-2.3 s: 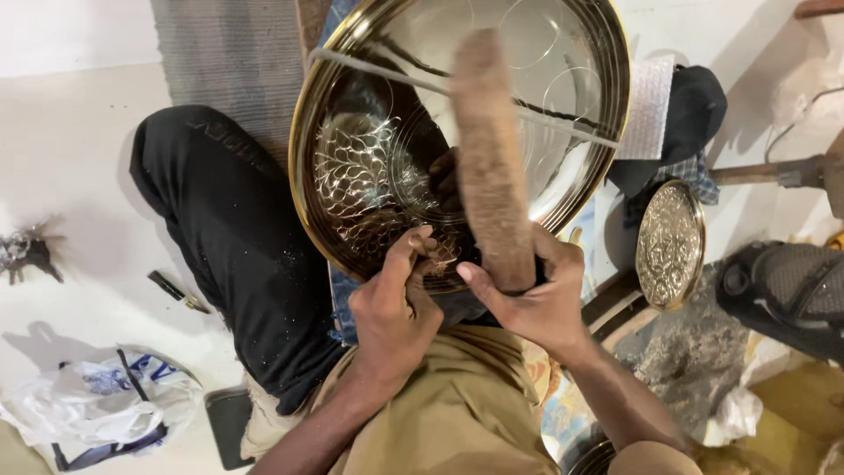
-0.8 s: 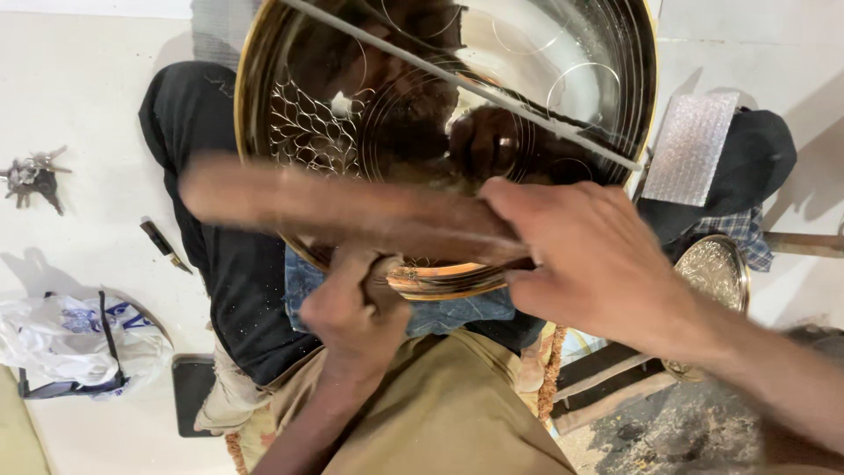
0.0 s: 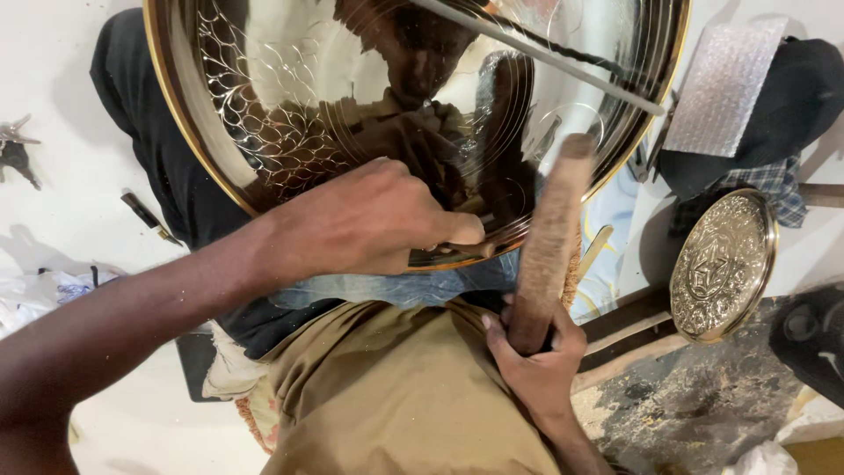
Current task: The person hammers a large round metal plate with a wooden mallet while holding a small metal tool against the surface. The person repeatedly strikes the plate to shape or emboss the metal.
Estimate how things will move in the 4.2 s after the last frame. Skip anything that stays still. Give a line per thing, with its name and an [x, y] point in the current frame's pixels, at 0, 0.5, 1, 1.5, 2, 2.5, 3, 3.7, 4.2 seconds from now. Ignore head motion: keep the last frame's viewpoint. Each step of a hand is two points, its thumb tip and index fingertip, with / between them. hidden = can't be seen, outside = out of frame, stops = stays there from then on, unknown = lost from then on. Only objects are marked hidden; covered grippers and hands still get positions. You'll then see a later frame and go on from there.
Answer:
wooden mallet stick: [553, 244] [502, 274] [544, 249] [427, 157] [295, 159] [418, 155] [547, 195] [483, 269] [528, 274]
small metal chisel: [455, 243] [436, 255] [411, 236] [386, 217] [411, 222] [434, 226] [457, 230] [424, 266] [445, 225]
left hand: [448, 260]/[466, 236] [426, 240]/[489, 247] [399, 230]/[443, 226] [379, 226]/[379, 207] [372, 239]/[384, 222] [383, 250]/[406, 212] [399, 249]/[471, 206] [418, 274]/[439, 272] [413, 230]/[469, 231]
right hand: [492, 319]/[515, 308] [504, 317]/[519, 313] [510, 319]/[524, 301] [526, 280]/[539, 241] [529, 239]/[533, 180] [561, 273]/[564, 235] [530, 297]/[544, 271] [486, 296]/[499, 292] [472, 291]/[490, 290]

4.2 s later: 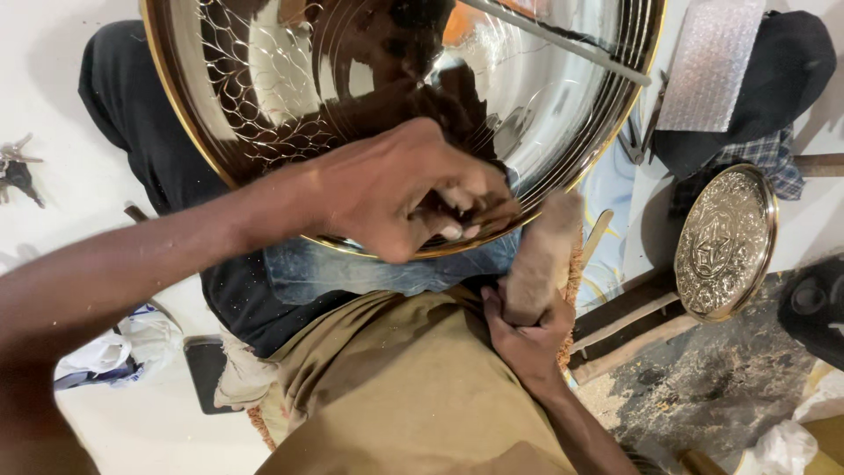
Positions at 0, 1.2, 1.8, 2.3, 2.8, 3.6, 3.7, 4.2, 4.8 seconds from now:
wooden mallet stick: [542, 259] [546, 251] [469, 193] [419, 129] [283, 127] [430, 179] [480, 122] [519, 206] [512, 236]
small metal chisel: [455, 208] hidden hidden [387, 208] [378, 214] [426, 213] [432, 213] [450, 231] [459, 246]
left hand: [423, 215]/[480, 213] [429, 223]/[470, 219] [388, 248]/[425, 200] [377, 235]/[388, 197] [371, 230]/[380, 212] [397, 245]/[413, 209] [394, 256]/[428, 204] [422, 251]/[447, 229] [413, 236]/[457, 244]
right hand: [485, 280]/[504, 277] [511, 302]/[528, 279] [535, 282]/[549, 254] [529, 241]/[533, 199] [543, 232]/[549, 180] [556, 260]/[559, 214] [560, 268]/[568, 230] [519, 279]/[536, 256] [504, 296]/[523, 282]

